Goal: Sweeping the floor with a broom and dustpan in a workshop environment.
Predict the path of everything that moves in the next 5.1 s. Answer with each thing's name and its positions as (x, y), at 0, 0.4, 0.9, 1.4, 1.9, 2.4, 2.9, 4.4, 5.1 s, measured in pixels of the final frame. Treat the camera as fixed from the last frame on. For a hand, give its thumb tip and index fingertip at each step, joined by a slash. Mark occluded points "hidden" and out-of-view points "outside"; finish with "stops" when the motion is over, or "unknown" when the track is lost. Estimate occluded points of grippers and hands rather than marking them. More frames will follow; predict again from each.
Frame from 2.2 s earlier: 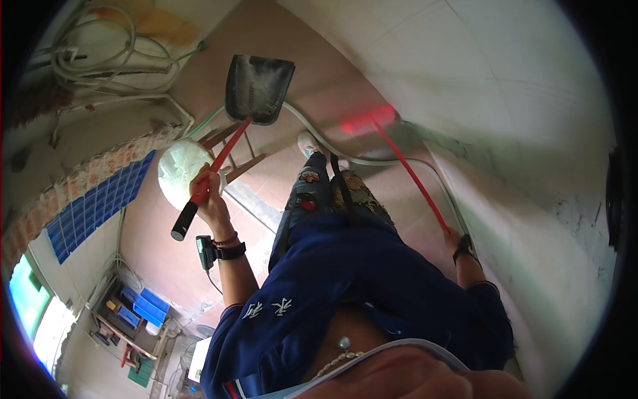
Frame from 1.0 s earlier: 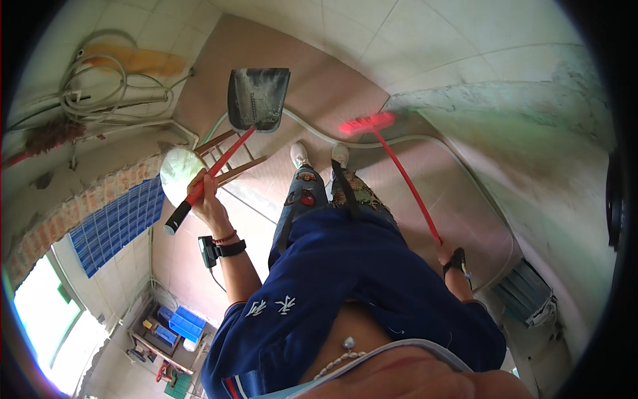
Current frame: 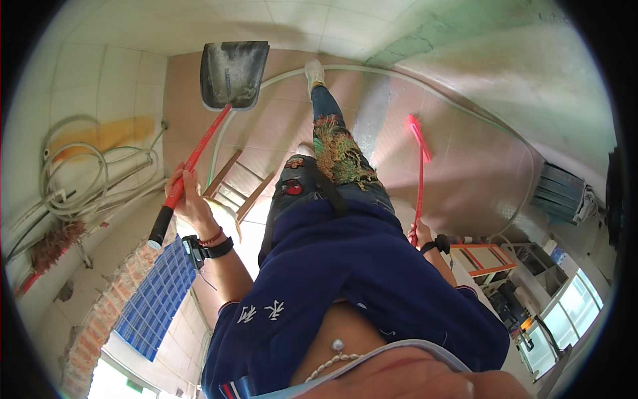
red broom: (422, 168) (427, 155) (428, 134) (400, 116) (337, 107) (264, 104) (297, 116) (269, 244) (282, 275)
black dustpan with red handle: (232, 88) (253, 94) (284, 107) (292, 105) (287, 114) (287, 114) (287, 114) (287, 114) (317, 115)
wooden stool with round white seat: (229, 202) (229, 202) (229, 202) (229, 202) (229, 202) (208, 215) (166, 184) (133, 94) (133, 94)
left hand: (185, 173)/(182, 171) (197, 162)/(193, 160) (257, 132)/(253, 131) (275, 137)/(263, 132) (234, 241)/(246, 237) (203, 247)/(207, 239) (149, 202)/(148, 201) (222, 145)/(232, 115) (349, 171)/(355, 172)
right hand: (419, 216)/(413, 225) (421, 209)/(416, 218) (443, 183)/(447, 196) (444, 176)/(447, 188) unknown

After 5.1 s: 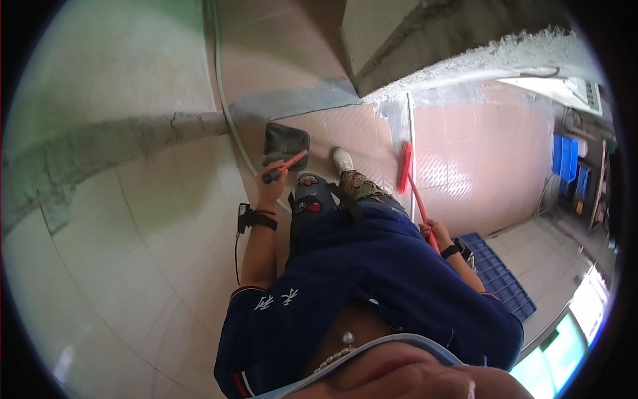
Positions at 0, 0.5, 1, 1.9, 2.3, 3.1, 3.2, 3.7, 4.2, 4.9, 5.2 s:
red broom: (415, 191) (386, 173) (354, 191) (359, 196) (252, 109) (340, 103) (315, 101) (272, 126) (276, 159) (207, 5) (228, 28)
black dustpan with red handle: (288, 148) (260, 65) (255, 47) (259, 9) outside outside outside outside outside outside outside
left hand: (285, 171)/(283, 166) (239, 60)/(242, 53) (233, 29)/(239, 24) outside outside outside outside outside outside outside outside
right hand: (426, 218)/(422, 224) (360, 204)/(358, 208) (303, 227)/(293, 231) (306, 185)/(304, 184) (168, 73)/(172, 77) (268, 107)/(268, 110) (232, 105)/(236, 109) (181, 104)/(185, 110) (231, 130)/(228, 123) outside outside

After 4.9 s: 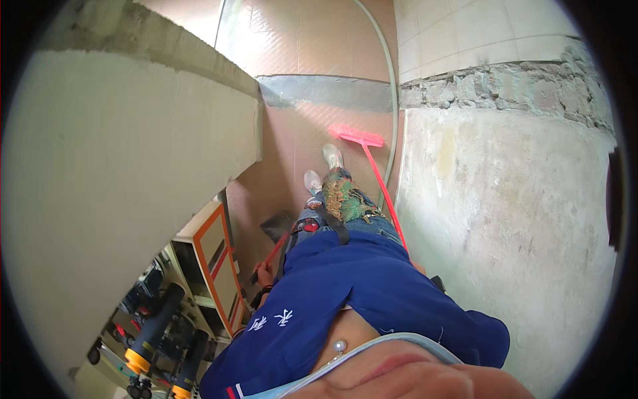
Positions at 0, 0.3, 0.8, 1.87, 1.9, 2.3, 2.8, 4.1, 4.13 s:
red broom: (379, 177) (367, 122) (370, 139) (304, 162) (301, 172) (318, 254) (368, 192) (363, 243) (361, 253)
black dustpan with red handle: (279, 227) (280, 236) (281, 245) (263, 281) (262, 282) (257, 280) (267, 271) (286, 309) (286, 312)
left hand: (261, 265)/(258, 264) (264, 274)/(261, 273) (275, 281)/(272, 279) (277, 306)/(274, 304) (276, 306)/(273, 304) (273, 299)/(270, 298) (277, 299)/(274, 297) (296, 334)/(293, 333) (296, 335)/(293, 334)
right hand: (408, 261)/(406, 262) (398, 189)/(398, 189) (397, 205)/(397, 206) (340, 202)/(347, 203) (345, 213)/(350, 213) (373, 304)/(375, 298) (386, 236)/(384, 241) (382, 284)/(381, 283) (382, 293)/(382, 292)

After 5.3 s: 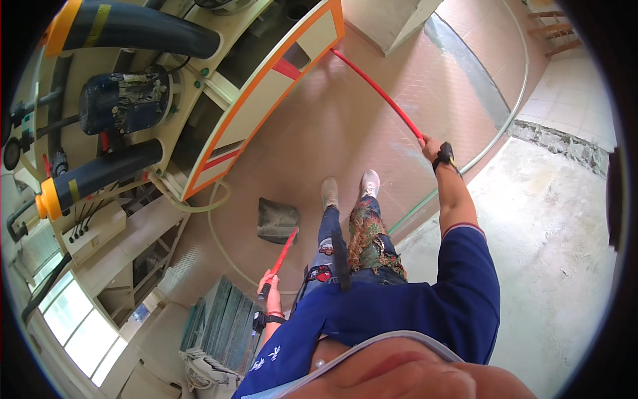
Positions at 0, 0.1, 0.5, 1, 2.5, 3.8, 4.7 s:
red broom: (377, 88) (379, 91) (414, 179) (483, 103) (304, 158) (323, 225) (307, 281)
black dustpan with red handle: (279, 222) (285, 225) (293, 221) (300, 209) (231, 276) (228, 275) (223, 275)
left hand: (276, 278)/(272, 275) (278, 276)/(275, 273) (283, 268)/(280, 266) (286, 274)/(283, 271) (235, 318)/(233, 316) (233, 306)/(231, 303) (225, 301)/(223, 299)
right hand: (419, 138)/(419, 136) (423, 154)/(423, 153) (430, 282)/(431, 277) (476, 146)/(470, 152) (309, 197)/(310, 201) (346, 303)/(349, 299) (318, 348)/(323, 345)

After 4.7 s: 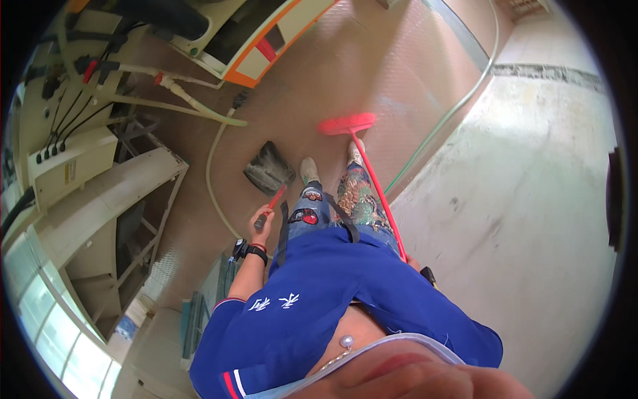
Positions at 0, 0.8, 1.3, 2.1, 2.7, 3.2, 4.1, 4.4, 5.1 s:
red broom: (372, 174) (471, 110) (396, 177) (406, 126) (321, 214) (304, 204) (273, 270) (323, 226) (277, 270)
black dustpan with red handle: (271, 172) (357, 101) (361, 91) (341, 118) (325, 129) (309, 155) (285, 204) (288, 222) (299, 228)
left hand: (273, 214)/(270, 212) (329, 169)/(330, 163) (314, 133)/(317, 129) (282, 152)/(285, 148) (267, 149)/(270, 145) (247, 164)/(250, 161) (233, 206)/(234, 204) (232, 222)/(233, 220) (256, 223)/(257, 221)
right hand: (402, 258)/(404, 256) (464, 131)/(460, 136) (368, 252)/(360, 259) (383, 172)/(377, 173) (283, 291)/(282, 291) (263, 281)/(265, 279) (238, 330)/(238, 330) (284, 275)/(284, 273) (219, 306)/(215, 303)

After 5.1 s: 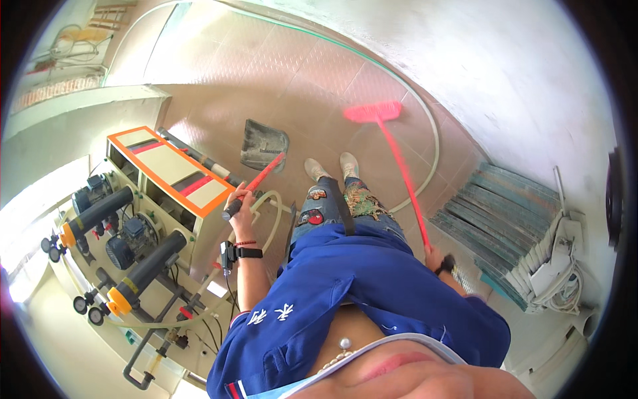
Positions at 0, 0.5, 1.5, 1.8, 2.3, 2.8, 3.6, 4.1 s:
red broom: (398, 157) (393, 170) outside (181, 2) outside outside (294, 27) (326, 77)
black dustpan with red handle: (266, 148) (253, 125) (148, 71) (147, 76) (150, 79) (158, 59) (178, 45) (184, 37)
left hand: (250, 194)/(248, 193) (235, 162)/(233, 161) (148, 91)/(147, 91) (148, 96)/(147, 96) (143, 98)/(142, 99) (147, 89)/(146, 90) (157, 74)/(156, 73) (161, 56)/(161, 55)
right hand: (426, 245)/(425, 248) (404, 228)/(405, 231) (204, 1)/(208, 5) (196, 2)/(199, 5) outside outside (303, 61)/(305, 69) (291, 135)/(286, 142)

